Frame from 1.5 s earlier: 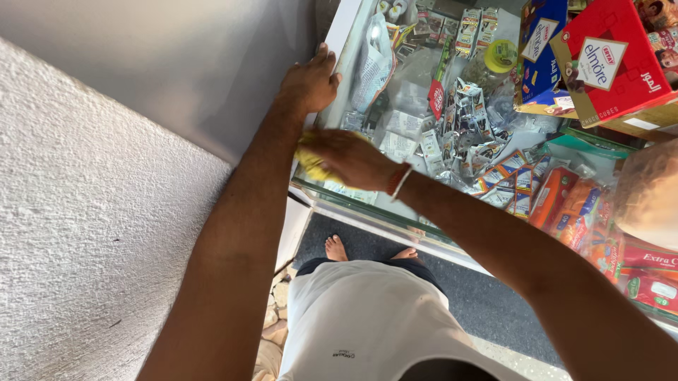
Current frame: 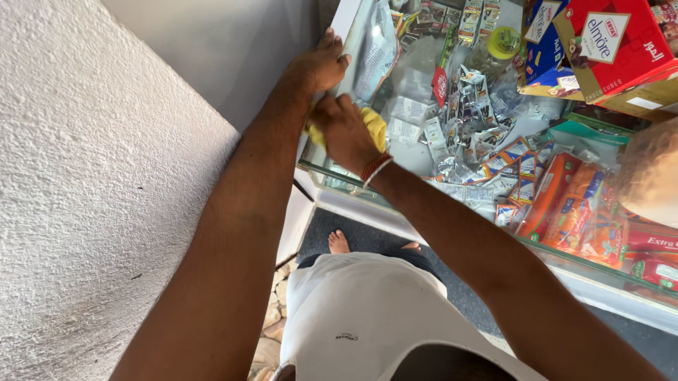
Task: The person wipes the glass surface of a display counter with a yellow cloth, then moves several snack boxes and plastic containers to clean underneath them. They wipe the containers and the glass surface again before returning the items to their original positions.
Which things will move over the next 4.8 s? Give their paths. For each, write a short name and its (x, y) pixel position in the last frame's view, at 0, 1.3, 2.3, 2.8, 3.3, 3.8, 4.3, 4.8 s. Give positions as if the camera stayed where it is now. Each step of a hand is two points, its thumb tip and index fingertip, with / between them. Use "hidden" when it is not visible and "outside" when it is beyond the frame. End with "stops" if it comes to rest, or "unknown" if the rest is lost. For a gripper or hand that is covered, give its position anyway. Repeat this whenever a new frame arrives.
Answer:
yellow cloth: (355, 127) (352, 59) (333, 153) (335, 155) (344, 123) (350, 128) (354, 145) (401, 160)
left hand: (344, 57)/(335, 39) outside/(301, 43) (307, 30)/(313, 46) (318, 68)/(310, 59) (315, 64)/(309, 60) (312, 82)/(296, 68) (328, 85)/(297, 69) (346, 117)/(320, 82)
right hand: (326, 131)/(311, 122) (334, 67)/(320, 51) (307, 172)/(290, 167) (342, 175)/(320, 155) (316, 140)/(311, 126) (311, 148)/(308, 125) (317, 171)/(315, 154) (378, 182)/(377, 166)

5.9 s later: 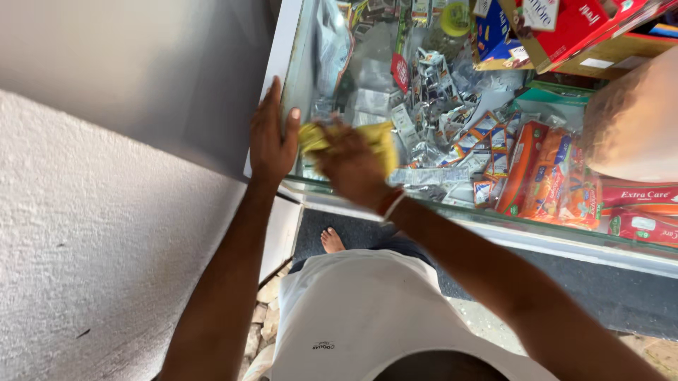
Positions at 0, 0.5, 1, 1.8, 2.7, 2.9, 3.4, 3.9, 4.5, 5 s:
yellow cloth: (350, 146) (369, 57) (384, 95) (337, 164) (363, 170) (350, 166) (355, 171) (355, 170) (353, 172) (374, 174)
left hand: (295, 110)/(274, 79) (293, 108)/(266, 79) (321, 121)/(295, 84) (305, 119)/(287, 87) (301, 118)/(286, 85) (301, 117)/(284, 84) (298, 114)/(279, 81) (297, 114)/(275, 79) (296, 114)/(274, 78) (293, 112)/(270, 77)
right hand: (318, 168)/(311, 155) (341, 63)/(340, 47) (367, 117)/(351, 91) (326, 179)/(322, 147) (352, 190)/(349, 170) (354, 183)/(340, 174) (362, 183)/(346, 172) (370, 184)/(347, 177) (365, 183)/(346, 180) (386, 189)/(359, 184)

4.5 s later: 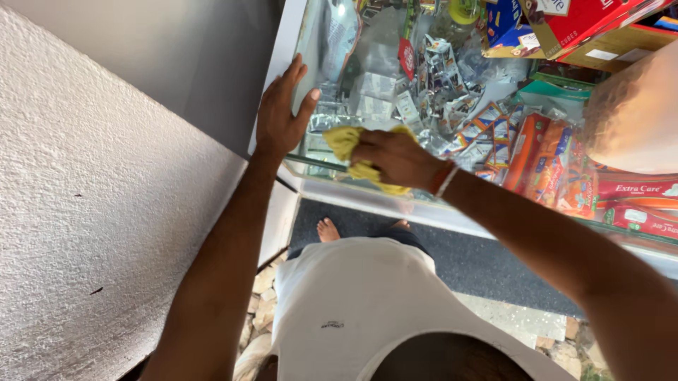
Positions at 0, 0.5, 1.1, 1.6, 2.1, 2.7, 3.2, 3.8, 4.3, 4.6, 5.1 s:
yellow cloth: (363, 157) (383, 159) (382, 157) (371, 149) (332, 150) (335, 149) (407, 154) (342, 150) (459, 155) (369, 135) (432, 129)
left hand: (315, 93)/(296, 56) (312, 90)/(292, 55) (315, 90)/(291, 54) (310, 87)/(292, 54) (307, 85)/(295, 58) (308, 84)/(300, 61) (305, 84)/(301, 64) (322, 98)/(309, 73) stops
right hand: (373, 169)/(355, 163) (394, 175)/(368, 168) (383, 173)/(368, 162) (383, 166)/(363, 160) (337, 165)/(323, 161) (329, 159)/(318, 151) (397, 169)/(394, 156) (335, 169)/(325, 153) (430, 160)/(443, 153) (348, 152)/(346, 114) (411, 131)/(419, 103)

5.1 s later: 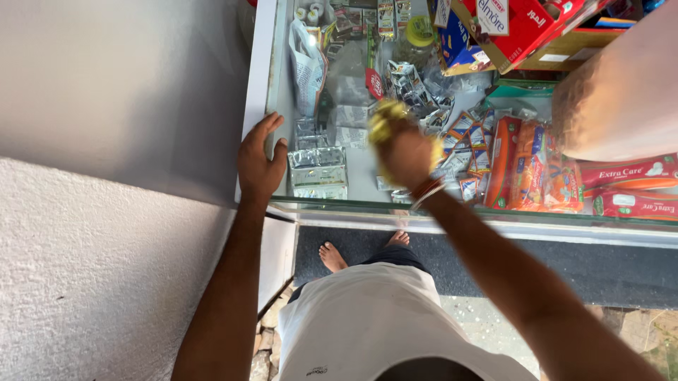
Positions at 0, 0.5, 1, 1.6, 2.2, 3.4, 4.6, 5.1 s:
yellow cloth: (400, 138) (346, 101) (326, 114) (399, 100) (403, 126) (431, 170) (352, 127) (374, 120)
left hand: (282, 140)/(274, 113) (310, 147)/(288, 111) (314, 152)/(289, 112) (313, 149)/(294, 111) (312, 148)/(292, 112) (312, 148)/(290, 111) (315, 143)/(290, 102) (319, 143)/(284, 100)
right hand: (381, 143)/(382, 115) (336, 112)/(322, 86) (317, 133)/(294, 104) (383, 104)/(382, 71) (389, 129)/(394, 102) (422, 182)/(409, 146) (344, 141)/(326, 120) (366, 133)/(353, 106)

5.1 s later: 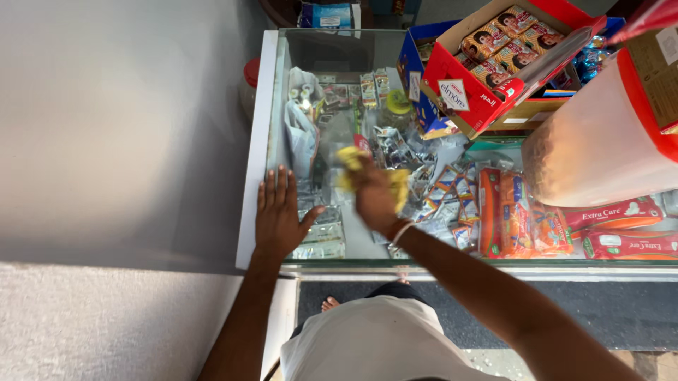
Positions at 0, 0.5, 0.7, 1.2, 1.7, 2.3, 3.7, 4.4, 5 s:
yellow cloth: (371, 178) (371, 109) (389, 128) (317, 144) (381, 76) (411, 165) (461, 199) stops
left hand: (322, 208)/(287, 172) (322, 202)/(291, 167) (320, 201)/(290, 168) (316, 188)/(289, 164) (315, 184)/(292, 160) (307, 180)/(284, 156) (428, 158)/(404, 144) (473, 72)/(430, 75) (441, 68)/(414, 74)
right hand: (365, 191)/(350, 168) (355, 116)/(346, 98) (376, 138)/(375, 112) (305, 158)/(287, 134) (361, 73)/(370, 52) (393, 167)/(397, 136) (439, 199)/(445, 166) stops

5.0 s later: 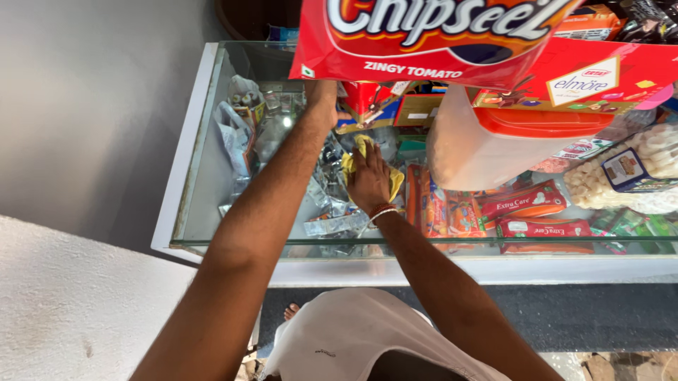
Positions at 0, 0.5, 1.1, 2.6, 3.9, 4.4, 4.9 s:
yellow cloth: (371, 173) (367, 171) (396, 179) hidden hidden hidden hidden
red Elmore box of creme biscuits and dark wrapped snacks: (577, 66) (577, 66) (566, 71) (377, 166) (387, 170) (395, 158) (395, 158)
large translucent container with orange-red lid: (506, 141) (506, 141) (506, 141) (506, 141) (506, 141) (508, 120) (535, 108)
left hand: (336, 59)/(325, 68) (323, 79)/(314, 83) (484, 68)/(465, 45) (311, 174)/(307, 149) (364, 154)/(344, 126) (513, 107)/(497, 93) (525, 89)/(500, 57)
right hand: (350, 174)/(356, 147) (362, 162)/(369, 139) outside (482, 170)/(481, 167) (552, 158)/(560, 153) (611, 111)/(616, 110) (670, 96)/(653, 102)

